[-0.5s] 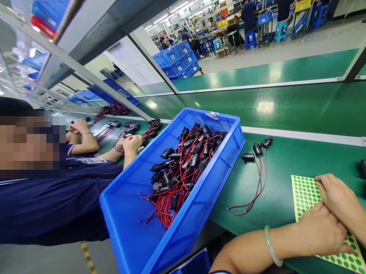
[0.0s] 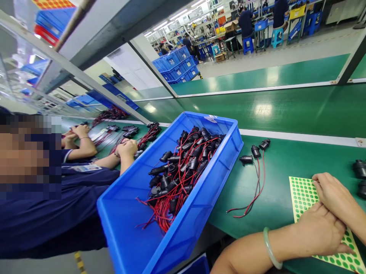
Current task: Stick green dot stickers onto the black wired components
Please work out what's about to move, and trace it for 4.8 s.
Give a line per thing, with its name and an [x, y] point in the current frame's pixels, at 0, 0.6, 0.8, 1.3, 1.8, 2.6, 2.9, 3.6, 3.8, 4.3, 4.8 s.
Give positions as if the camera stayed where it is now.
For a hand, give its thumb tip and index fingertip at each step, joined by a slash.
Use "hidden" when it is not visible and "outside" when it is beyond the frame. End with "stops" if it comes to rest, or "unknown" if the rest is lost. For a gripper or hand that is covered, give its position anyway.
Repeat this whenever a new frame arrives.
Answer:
sheet of green dot stickers: [320, 221] [320, 221] [296, 209] [297, 208] [316, 216] [320, 221] [317, 220] [309, 217] stops
black wired component: [265, 144] [265, 144] [265, 144] [265, 144] [265, 144] [265, 144] [265, 144] [283, 161] [299, 174] [313, 184] [313, 182]
left hand: [357, 253]/[346, 215] [357, 253]/[345, 214] [323, 202]/[315, 192] [286, 179]/[283, 174] [302, 184]/[301, 183] [307, 188]/[312, 189] [302, 181]/[301, 176] [294, 163]/[286, 160] [305, 171]/[297, 170] [323, 191]/[317, 177] [322, 190]/[318, 175]
right hand: [313, 182]/[314, 183] [314, 182]/[314, 185] [320, 184]/[319, 179] [304, 187]/[303, 175] [311, 187]/[307, 183] [312, 187]/[310, 187] [317, 188]/[315, 187] [336, 182]/[328, 187] [332, 182]/[326, 188] [327, 184]/[323, 188] [324, 185]/[323, 187]

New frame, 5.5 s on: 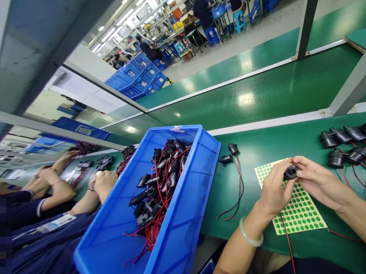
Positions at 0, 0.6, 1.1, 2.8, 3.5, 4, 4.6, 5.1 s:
black wired component: [290, 173] [285, 172] [285, 170] hidden [331, 164] stops
black wired component: [233, 148] [233, 148] [233, 148] [233, 148] [233, 148] [233, 148] [234, 149] [248, 156]
left hand: [297, 179]/[295, 165] [296, 179]/[290, 163] [297, 179]/[288, 162] [292, 196]/[269, 161] [290, 193]/[271, 163] [294, 192]/[271, 162] [236, 150]/[234, 151] [253, 159]/[249, 154]

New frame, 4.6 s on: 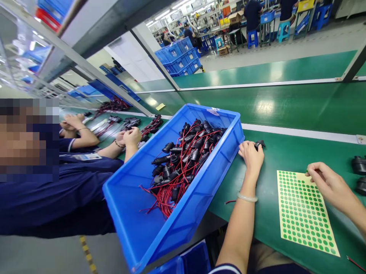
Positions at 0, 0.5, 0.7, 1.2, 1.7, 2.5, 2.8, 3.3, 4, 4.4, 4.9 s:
black wired component: [259, 145] [271, 155] [281, 154] [289, 159] [288, 159] [288, 159] [287, 158] [285, 157] [292, 162] [294, 160] [296, 162]
green dot sticker: hidden [302, 156] [305, 153] hidden hidden hidden [291, 158] [290, 158] [288, 156] [290, 156] [294, 156]
left hand: [260, 146]/[257, 146] [275, 159]/[272, 154] [288, 159]/[283, 149] [293, 165]/[292, 152] [291, 164]/[293, 151] [291, 164]/[293, 151] [296, 165]/[288, 152] [294, 164]/[286, 151] [296, 160]/[292, 155] [293, 163]/[292, 159] [300, 167]/[289, 159]
right hand: [309, 172]/[309, 174] [305, 156]/[302, 159] [308, 156]/[304, 160] [297, 162]/[295, 163] [295, 160]/[295, 156] [292, 160]/[292, 155] [289, 164]/[292, 152] [291, 167]/[287, 157] [289, 175]/[293, 151] [290, 173]/[296, 150] [294, 175]/[301, 151]

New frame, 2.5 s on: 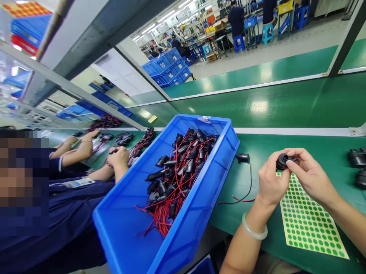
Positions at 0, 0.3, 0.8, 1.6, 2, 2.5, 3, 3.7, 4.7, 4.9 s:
black wired component: [283, 162] [283, 161] [281, 160] [287, 165] [289, 163] [291, 165] [359, 171] [335, 160] stops
left hand: [287, 166]/[287, 153] [292, 166]/[283, 154] [291, 166]/[281, 153] [291, 164]/[287, 157] [288, 167]/[287, 162] [296, 170]/[284, 162] [295, 167]/[293, 166] [305, 206]/[305, 206] [253, 154]/[241, 156] [253, 155]/[243, 152]
right hand: [288, 163]/[287, 157] [285, 167]/[286, 155] [287, 169]/[282, 160] [286, 178]/[286, 153] [288, 176]/[289, 152] [292, 178]/[294, 153] [349, 181]/[348, 148] [305, 184]/[303, 183] [307, 182]/[311, 185] [307, 177]/[309, 178]

